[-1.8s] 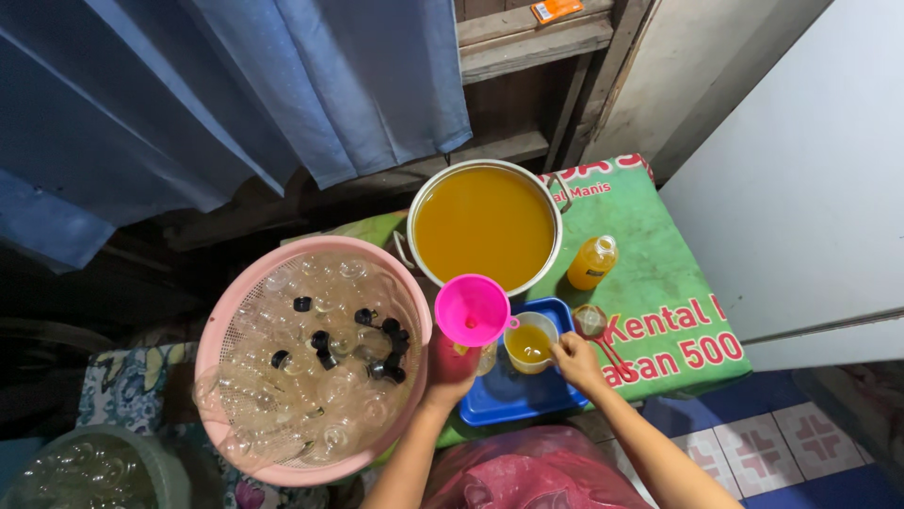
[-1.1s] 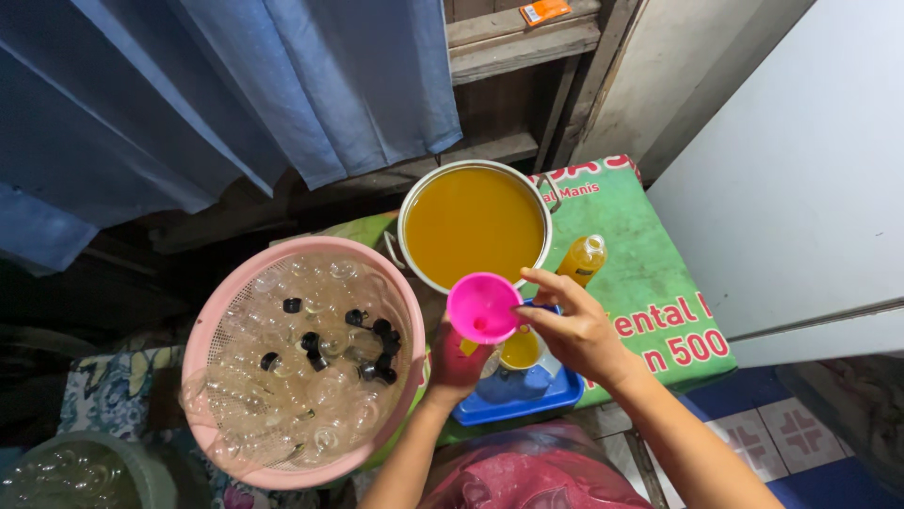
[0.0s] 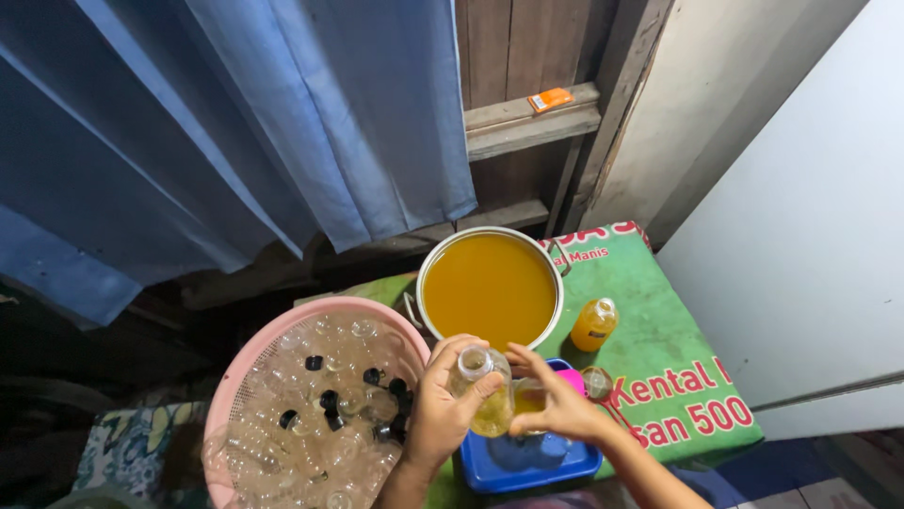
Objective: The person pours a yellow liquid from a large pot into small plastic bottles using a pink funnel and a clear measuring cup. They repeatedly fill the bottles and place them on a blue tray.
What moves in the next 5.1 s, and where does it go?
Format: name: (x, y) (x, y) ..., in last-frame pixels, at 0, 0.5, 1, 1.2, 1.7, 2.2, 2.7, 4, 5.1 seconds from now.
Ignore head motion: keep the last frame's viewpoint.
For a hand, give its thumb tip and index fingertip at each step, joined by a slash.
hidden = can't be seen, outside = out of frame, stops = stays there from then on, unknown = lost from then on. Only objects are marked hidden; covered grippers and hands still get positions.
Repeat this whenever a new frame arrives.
clear measuring cup: (528, 403) (528, 403) (528, 403) (539, 411) (529, 389) (515, 369) (502, 373) (437, 369) (455, 368)
clear plastic bottle: (483, 390) (522, 380) (503, 381) (503, 380) (493, 383) (491, 389) (505, 392) (505, 382) (501, 363)
left hand: (498, 378)/(486, 350) (543, 437)/(508, 339) (534, 422)/(508, 351) (534, 422)/(506, 353) (519, 419)/(494, 360) (520, 417)/(486, 362) (531, 422)/(498, 365) (528, 413)/(503, 360) (524, 393)/(496, 344)
right hand: (516, 429)/(517, 351) (512, 438)/(504, 364) (551, 410)/(562, 409) (539, 436)/(549, 434) (576, 413)/(572, 397) (648, 393)/(636, 356) (652, 392)/(654, 351) (593, 371)/(609, 330) (575, 343)/(591, 312)

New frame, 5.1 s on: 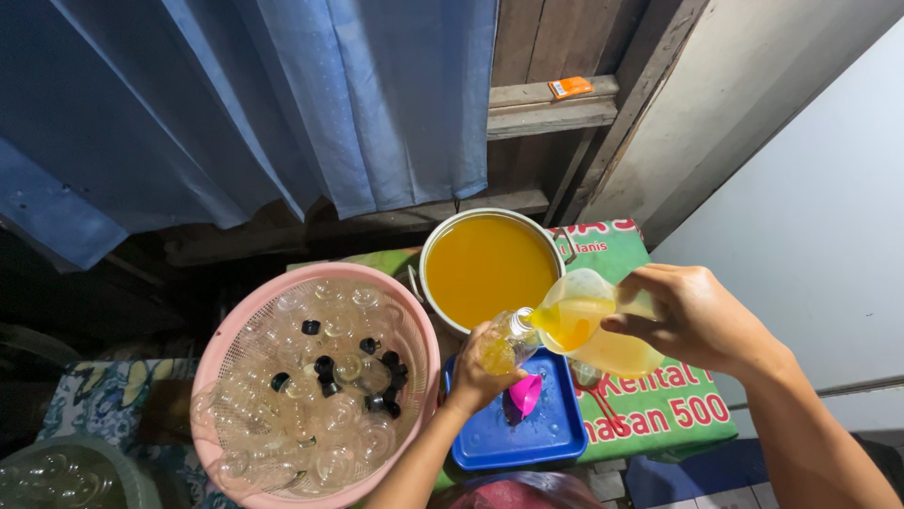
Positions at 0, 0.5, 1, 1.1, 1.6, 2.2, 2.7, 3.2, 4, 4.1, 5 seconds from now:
clear measuring cup: (590, 324) (587, 324) (587, 323) (587, 324) (569, 322) (559, 324) (591, 324) (607, 330) (586, 369) stops
clear plastic bottle: (506, 344) (505, 344) (507, 345) (506, 344) (492, 346) (482, 350) (498, 353) (514, 352) (508, 368) stops
left hand: (526, 374)/(502, 325) (525, 374)/(500, 327) (526, 376)/(505, 327) (525, 375)/(506, 326) (516, 377)/(486, 325) (508, 377)/(477, 330) (527, 380)/(495, 331) (538, 381)/(524, 340) (521, 401)/(519, 339) stops
right hand: (599, 327)/(615, 298) (596, 325)/(616, 297) (597, 328)/(619, 300) (596, 328)/(617, 301) (579, 329)/(592, 299) (570, 331)/(587, 304) (607, 334)/(624, 308) (618, 341)/(636, 316) (588, 381)/(617, 361) (586, 386)/(614, 366) (578, 381)/(611, 364)

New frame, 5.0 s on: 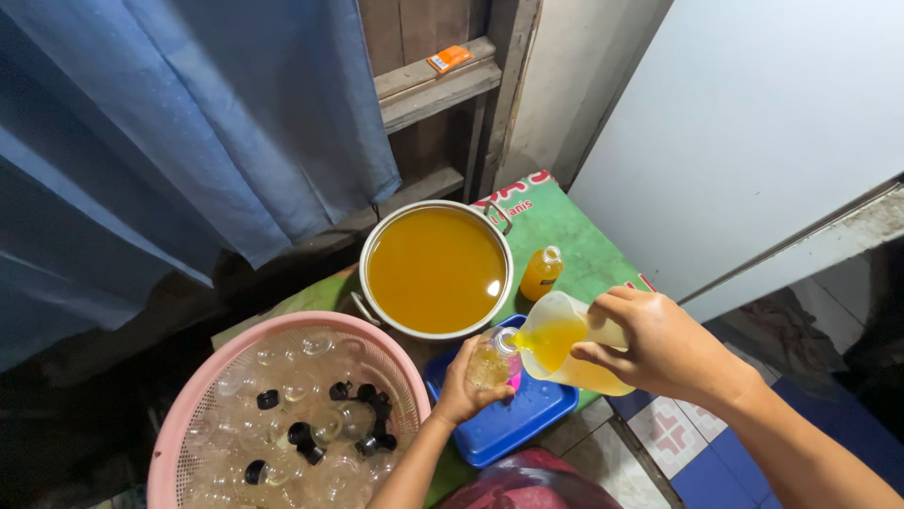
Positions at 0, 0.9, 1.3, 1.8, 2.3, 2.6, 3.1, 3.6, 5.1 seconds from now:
clear measuring cup: (568, 344) (562, 340) (563, 341) (555, 347) (553, 347) (551, 346) (547, 342) (541, 326) (535, 323)
clear plastic bottle: (493, 361) (494, 358) (496, 359) (494, 360) (493, 360) (493, 359) (489, 356) (480, 345) (486, 343)
left hand: (513, 392)/(493, 333) (514, 392)/(492, 336) (514, 393)/(489, 338) (512, 391)/(487, 338) (510, 389)/(485, 338) (508, 386)/(483, 337) (504, 383)/(479, 335) (496, 373)/(481, 315) (500, 378)/(486, 319)
right hand: (571, 356)/(594, 325) (564, 353)/(589, 321) (564, 355)/(588, 320) (565, 363)/(579, 330) (560, 360)/(575, 328) (557, 360)/(572, 329) (555, 359)/(569, 325) (548, 348)/(563, 313) (538, 346)/(547, 304)

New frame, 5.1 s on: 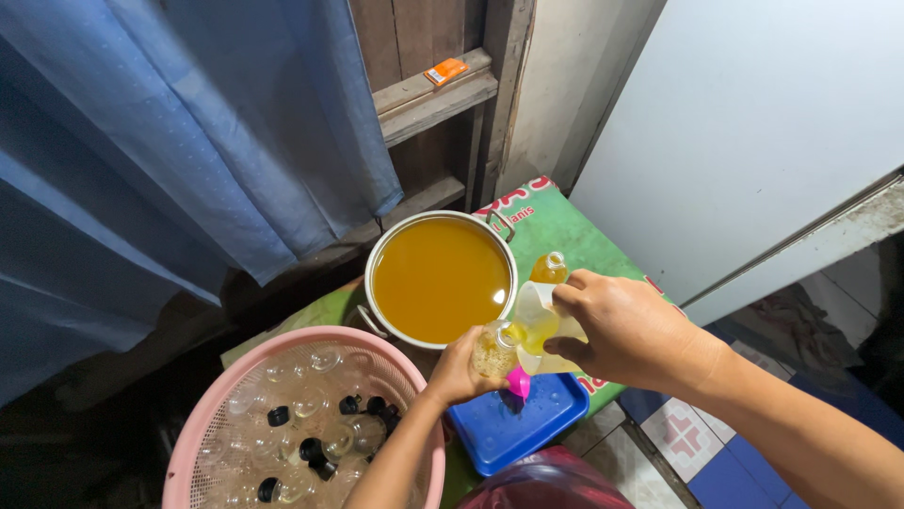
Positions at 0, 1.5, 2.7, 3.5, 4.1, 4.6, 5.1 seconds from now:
clear measuring cup: (545, 329) (543, 328) (476, 280) (483, 251) (488, 269) stops
clear plastic bottle: (496, 351) (495, 350) (463, 342) (447, 325) stops
left hand: (510, 385)/(495, 327) (512, 383)/(494, 326) (486, 370)/(471, 330) (474, 347)/(443, 309) stops
right hand: (549, 352)/(556, 311) (546, 344)/(554, 306) (480, 311)/(473, 303) (517, 252)/(508, 231) (514, 266)/(505, 238) (510, 271)/(501, 243) (508, 278)/(500, 248)

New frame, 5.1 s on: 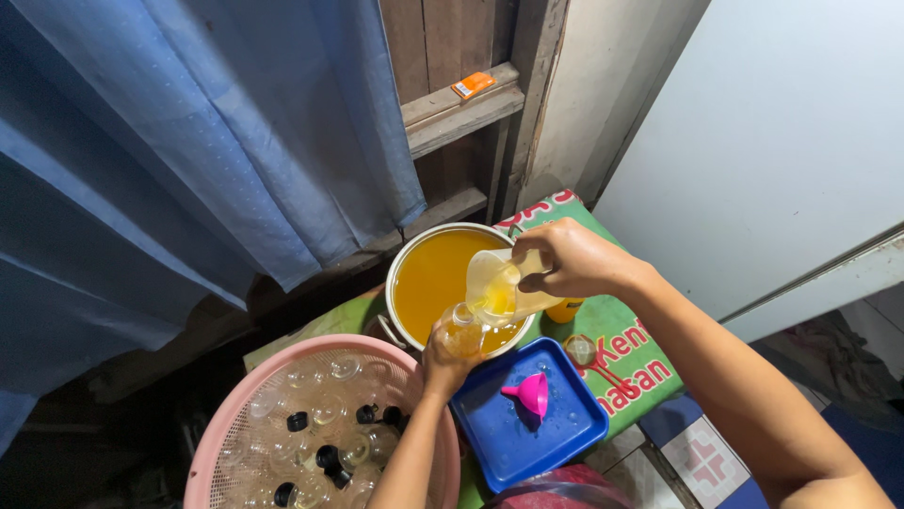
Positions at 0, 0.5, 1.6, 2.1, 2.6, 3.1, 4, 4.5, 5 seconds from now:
clear measuring cup: (506, 286) (504, 287) (502, 287) (502, 286) (502, 288) (500, 288) (499, 288) (489, 262) (465, 260)
right hand: (524, 291)/(517, 261) (522, 294)/(512, 263) (519, 296)/(508, 263) (520, 296)/(509, 265) (519, 298)/(508, 267) (517, 299)/(505, 267) (514, 298)/(504, 267) (519, 263)/(514, 238) (458, 338)/(465, 291)

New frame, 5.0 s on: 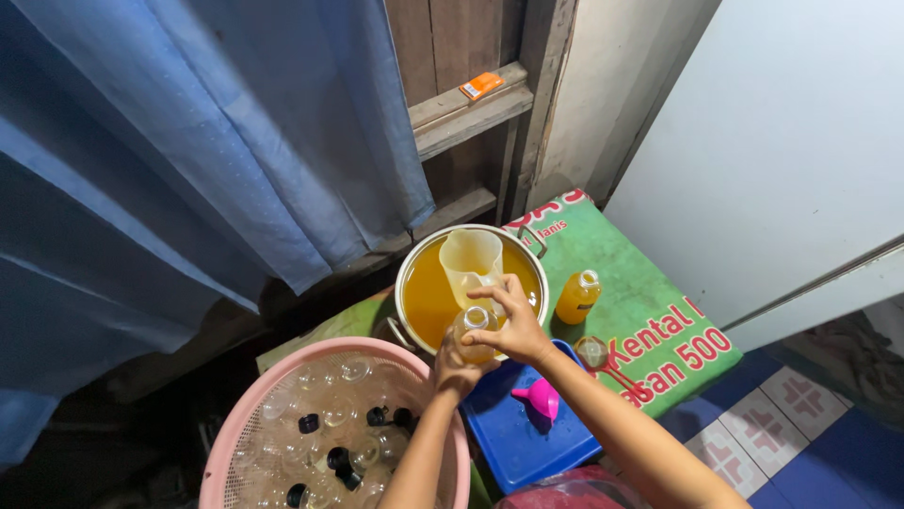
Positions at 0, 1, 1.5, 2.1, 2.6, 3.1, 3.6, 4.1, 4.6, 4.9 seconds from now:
clear measuring cup: (472, 264) (468, 277) (473, 268) (467, 256) (478, 262) (451, 278) (456, 310) (470, 303) (485, 296) (486, 293)
clear plastic bottle: (475, 335) (476, 341) (475, 347) (475, 344) (480, 348) (499, 341) (519, 328) stops
left hand: (499, 364)/(472, 324) (458, 292)/(462, 294) (478, 284)/(458, 296) (452, 280)/(443, 265) (449, 279)/(449, 268) (420, 268)/(419, 261) (469, 290)/(437, 267) (458, 312)/(452, 274) (480, 296)/(475, 262) (485, 294)/(482, 260)
right hand: (465, 343)/(471, 295) (466, 346)/(473, 312) (464, 349)/(470, 316) (463, 361)/(472, 315) (455, 369)/(489, 317) (476, 362)/(502, 317) (501, 351)/(528, 304) stops

